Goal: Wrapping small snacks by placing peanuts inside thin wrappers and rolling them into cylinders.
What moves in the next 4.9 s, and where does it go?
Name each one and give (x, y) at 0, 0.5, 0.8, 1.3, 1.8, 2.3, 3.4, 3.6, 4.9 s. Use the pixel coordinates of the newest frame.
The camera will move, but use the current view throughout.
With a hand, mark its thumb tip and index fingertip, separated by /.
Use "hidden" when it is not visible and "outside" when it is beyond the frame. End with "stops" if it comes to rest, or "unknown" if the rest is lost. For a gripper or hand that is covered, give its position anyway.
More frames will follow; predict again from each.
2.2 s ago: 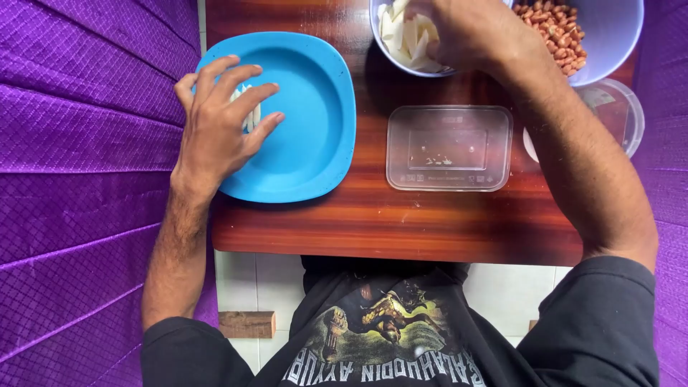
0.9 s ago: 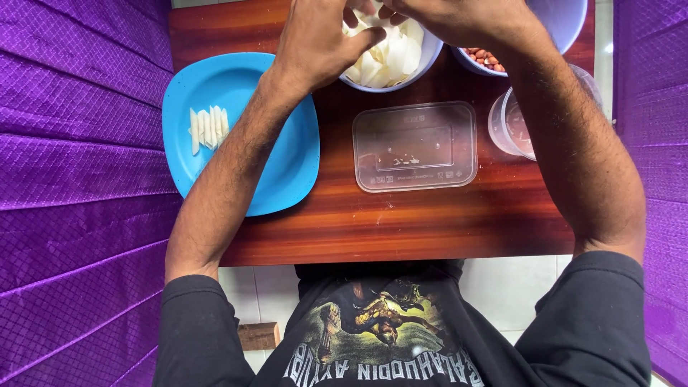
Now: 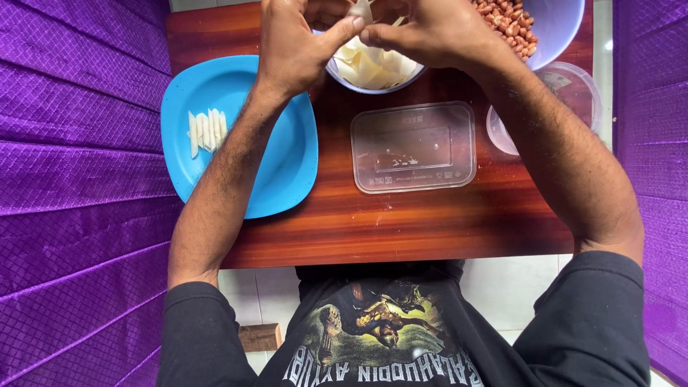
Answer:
thin white wrapper: (360, 12) (365, 29) (369, 43) (400, 92) (401, 120) (415, 123) (402, 130) stops
left hand: (361, 17)/(356, 14) (365, 23)/(352, 23) (374, 36)/(364, 36) (389, 92)/(376, 70) (394, 140)/(388, 121) (417, 143)/(404, 94) (382, 127)/(378, 109) (387, 134)/(379, 111) (400, 144)/(397, 138)
right hand: (363, 35)/(371, 36) (366, 18)/(363, 23) (372, 39)/(358, 28) (402, 90)/(403, 71) (419, 116)/(408, 113) (418, 139)/(420, 84) (414, 119)/(408, 138) (421, 111)/(416, 132) (420, 109)/(415, 129)

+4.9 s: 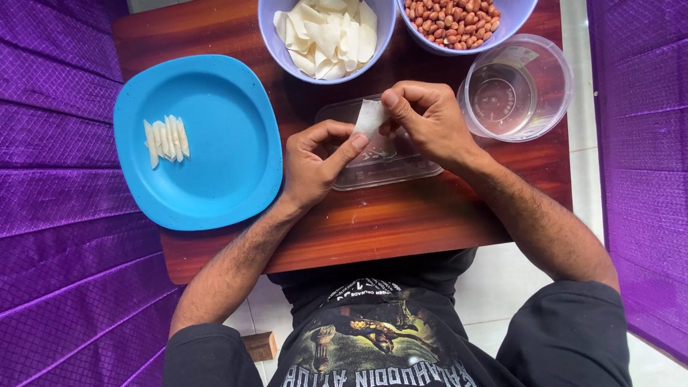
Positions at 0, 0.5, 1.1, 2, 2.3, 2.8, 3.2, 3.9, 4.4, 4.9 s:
thin white wrapper: (370, 118) (370, 122) (375, 132) (363, 120) (366, 121) (367, 118) (368, 119) (367, 122) (368, 120) (375, 105)
left hand: (365, 137)/(362, 131) (368, 138)/(362, 129) (367, 131)/(367, 135) (354, 127)/(332, 96) (355, 128)/(346, 118) (345, 115)/(333, 96) (352, 122)/(337, 99) (347, 122)/(335, 108) (349, 123)/(336, 109) (341, 112)/(350, 102)
right hand: (382, 99)/(381, 121) (374, 105)/(371, 125) (371, 114)/(368, 120) (378, 99)/(371, 105) (376, 113)/(372, 100) (371, 108)/(367, 108) (371, 106)/(367, 105) (370, 109)/(367, 108) (372, 109)/(368, 108) (384, 93)/(381, 87)

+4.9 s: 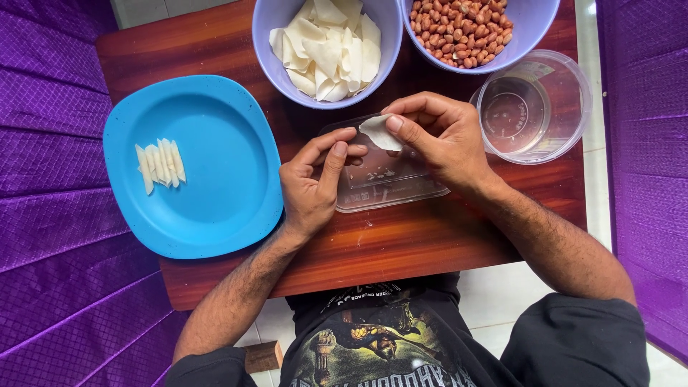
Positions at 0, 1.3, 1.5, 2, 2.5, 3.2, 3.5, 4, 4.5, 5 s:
thin white wrapper: (378, 132) (371, 155) (371, 155) (375, 164) (374, 165) (375, 165) (377, 170) (377, 171) (367, 170) (365, 174)
left hand: (343, 143)/(353, 131) (354, 150)/(355, 146) (354, 151)/(355, 147) (360, 154)/(358, 148) (357, 156)/(357, 147) (357, 156)/(355, 151) (370, 163)/(358, 141) (368, 163)/(361, 163) (353, 158)/(357, 169) (366, 168)/(361, 149)
right hand: (388, 120)/(384, 113) (374, 146)/(364, 150) (375, 147)/(366, 152) (372, 146)/(366, 153) (373, 147)/(368, 155) (374, 145)/(369, 153) (369, 148)/(363, 147) (368, 155)/(371, 160) (370, 164)/(378, 173) (368, 174)/(375, 181)

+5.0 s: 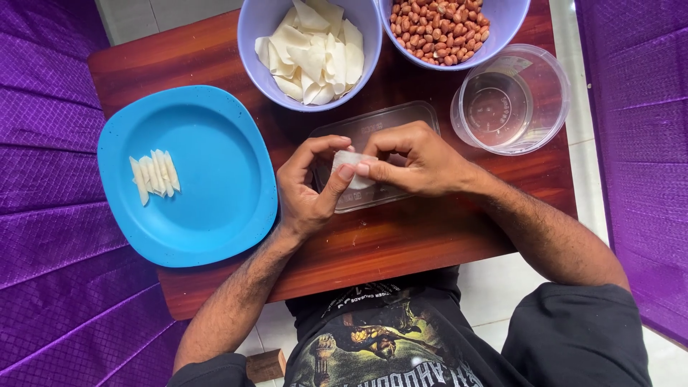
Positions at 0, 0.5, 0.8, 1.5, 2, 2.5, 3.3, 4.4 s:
thin white wrapper: (354, 169) (358, 157) (362, 151) (357, 163) (360, 149) (365, 152) (361, 158) (368, 152)
left hand: (354, 162)/(349, 144) (342, 150)/(343, 151) (347, 152)/(347, 151) (347, 155)/(345, 150) (357, 164)/(348, 142) (361, 162)/(356, 160) (350, 153)/(348, 156) (376, 174)/(371, 172)
right hand: (357, 168)/(365, 176) (364, 140)/(360, 146) (358, 161)/(359, 156) (359, 157)/(358, 154) (364, 158)/(365, 151) (364, 137)/(365, 134) (367, 150)/(369, 156) (382, 157)/(381, 155)

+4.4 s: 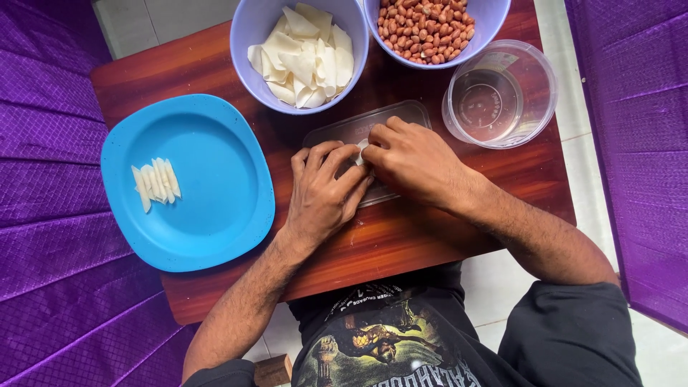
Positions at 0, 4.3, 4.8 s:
left hand: (369, 174)/(365, 172) (409, 30)/(402, 18) unknown
right hand: (375, 157)/(375, 156) (414, 44)/(411, 18) unknown

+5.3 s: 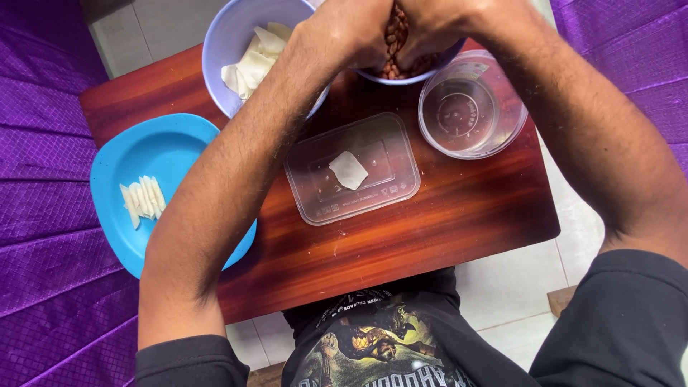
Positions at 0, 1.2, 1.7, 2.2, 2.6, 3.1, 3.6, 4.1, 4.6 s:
right hand: (405, 72)/(394, 21) (435, 9)/(412, 20) (431, 21)/(424, 23) (429, 33)/(426, 31) (426, 28)/(427, 15) (400, 62)/(403, 66) outside (414, 43)/(433, 43) (412, 6)/(403, 4)

